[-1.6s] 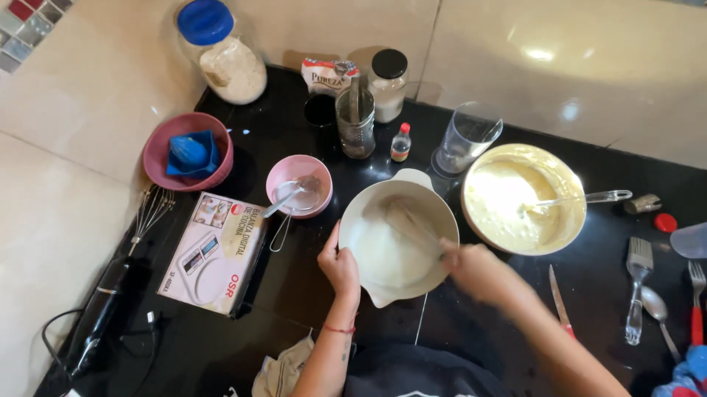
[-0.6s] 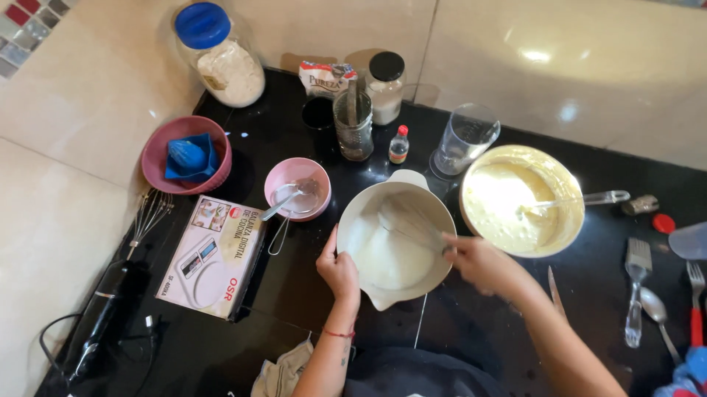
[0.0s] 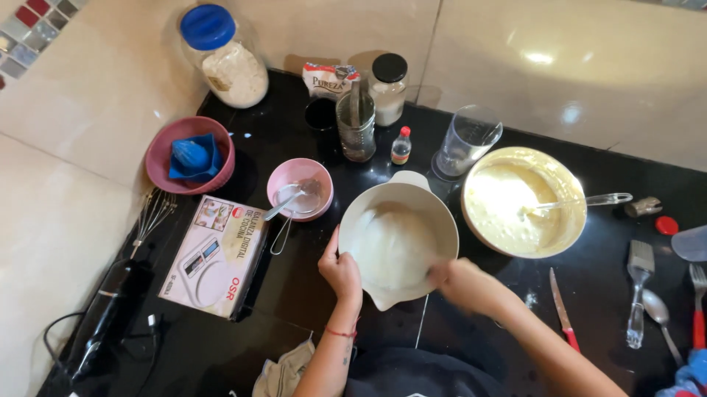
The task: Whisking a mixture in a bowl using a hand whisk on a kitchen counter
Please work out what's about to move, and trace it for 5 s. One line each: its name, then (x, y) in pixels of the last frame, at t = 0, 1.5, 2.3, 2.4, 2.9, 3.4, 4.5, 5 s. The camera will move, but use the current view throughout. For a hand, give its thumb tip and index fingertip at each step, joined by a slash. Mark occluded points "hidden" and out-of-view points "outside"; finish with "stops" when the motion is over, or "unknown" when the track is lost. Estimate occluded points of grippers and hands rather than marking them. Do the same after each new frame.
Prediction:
metal balloon hand whisk: (425, 265) (458, 258) (444, 254) (438, 269) (433, 243) (434, 240) (429, 284) (416, 263)
left hand: (344, 257)/(338, 226) (336, 235)/(324, 212) (340, 240)/(337, 215) (339, 241)/(336, 216) (340, 251)/(334, 226) stops
right hand: (437, 280)/(435, 284) (463, 278)/(455, 246) (462, 263)/(466, 268) (458, 277)/(465, 292) (448, 261)/(437, 247) (450, 255)/(436, 243) (449, 293)/(432, 269) (422, 264)/(422, 261)

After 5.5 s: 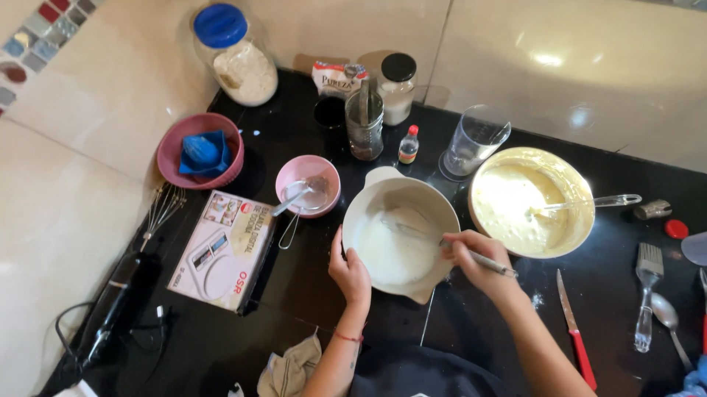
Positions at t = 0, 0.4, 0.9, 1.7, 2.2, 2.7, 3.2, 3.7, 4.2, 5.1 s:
metal balloon hand whisk: (444, 243) (442, 266) (447, 257) (452, 233) (456, 230) (455, 228) (459, 225) (458, 221) (458, 218) (446, 238)
right hand: (455, 244)/(442, 239) (447, 261)/(436, 267) (458, 246)/(454, 261) (466, 226)/(457, 233) (475, 218)/(464, 227) (473, 218)/(465, 227) (478, 213)/(468, 223) (479, 210)/(468, 218) (475, 205)/(465, 216) (463, 218)/(456, 229)

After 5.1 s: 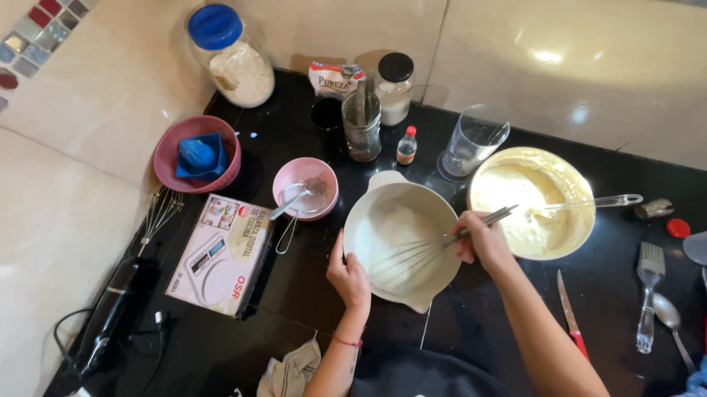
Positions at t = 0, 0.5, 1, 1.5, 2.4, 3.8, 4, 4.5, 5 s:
metal balloon hand whisk: (444, 241) (445, 242) (448, 242) (464, 229) (448, 237) (450, 240) (450, 233) (447, 237) (444, 239)
left hand: (349, 256)/(342, 230) (349, 257)/(341, 232) (350, 257)/(341, 232) (355, 270)/(338, 255) (348, 248)/(344, 219) (348, 250)/(342, 222) stops
right hand: (461, 221)/(454, 232) (461, 220)/(455, 230) (464, 220)/(458, 231) (501, 218)/(488, 227) (466, 226)/(456, 232) (465, 217)/(458, 230) (464, 219)/(456, 232) (462, 224)/(452, 234) (455, 232)/(451, 240)

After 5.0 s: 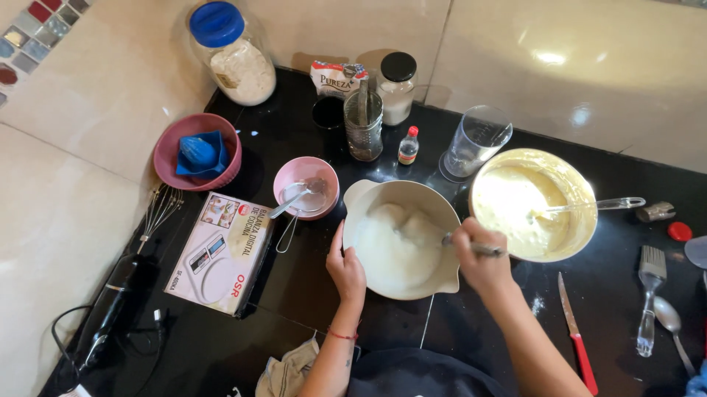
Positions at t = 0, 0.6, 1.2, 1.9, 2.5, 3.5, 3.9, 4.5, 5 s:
metal balloon hand whisk: (446, 238) (440, 260) (453, 235) (454, 245) (507, 258) (454, 238) (441, 248) (459, 232) (460, 233)
left hand: (349, 251)/(343, 222) (349, 252)/(341, 223) (349, 252)/(343, 223) (351, 257)/(338, 231) (339, 252)/(319, 236) (340, 236)/(323, 221) stops
right hand: (457, 232)/(453, 240) (447, 247)/(456, 262) (470, 226)/(459, 235) (476, 230)/(466, 241) (530, 259)/(521, 259) (477, 226)/(465, 237) (452, 232)/(446, 243) (484, 217)/(471, 226) (481, 221)/(469, 230)

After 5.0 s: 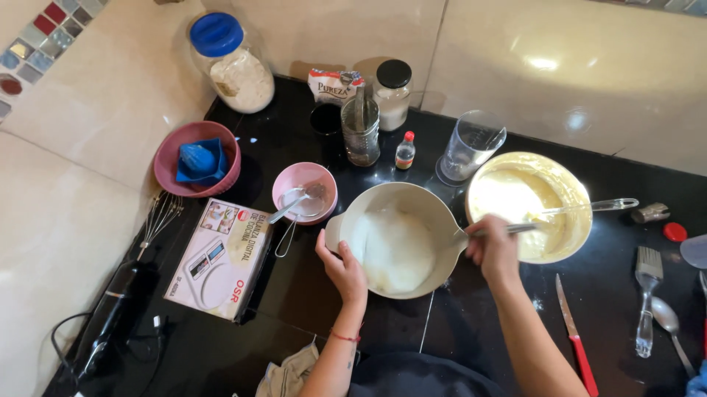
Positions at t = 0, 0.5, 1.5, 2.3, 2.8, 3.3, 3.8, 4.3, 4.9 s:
metal balloon hand whisk: (458, 235) (457, 236) (451, 247) (448, 251) (445, 252) (474, 238) (431, 245) (436, 232) (433, 251)
left hand: (340, 243)/(322, 230) (340, 242)/(323, 229) (342, 243)/(323, 230) (342, 244)/(322, 231) (341, 245)/(322, 234) (335, 228)/(318, 216) (343, 228)/(340, 223) stops
right hand: (479, 222)/(467, 232) (478, 222)/(465, 230) (466, 229)/(457, 240) (464, 234)/(456, 243) (458, 236)/(451, 248) (501, 231)/(488, 240) (434, 249)/(430, 237) (441, 223)/(446, 230) (432, 246)/(427, 245)

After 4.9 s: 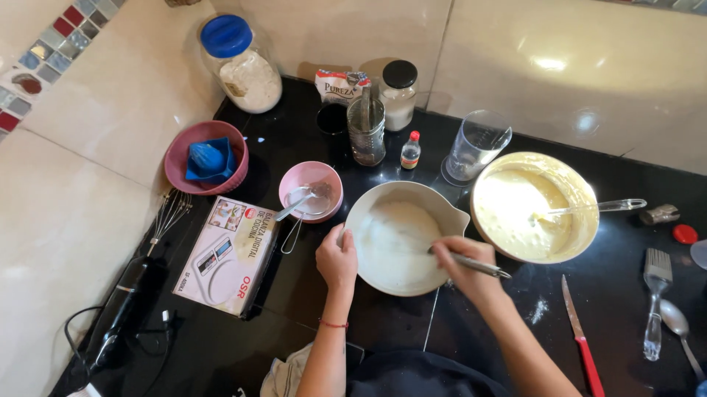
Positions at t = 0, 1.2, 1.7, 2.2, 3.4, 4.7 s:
metal balloon hand whisk: (436, 250) (442, 248) (444, 245) (448, 240) (462, 224) (448, 223)
right hand: (436, 245)/(431, 244) (448, 239)/(439, 242) (450, 237)/(443, 244) (455, 230)/(447, 235) (471, 216)/(464, 220) (453, 214)/(447, 220)

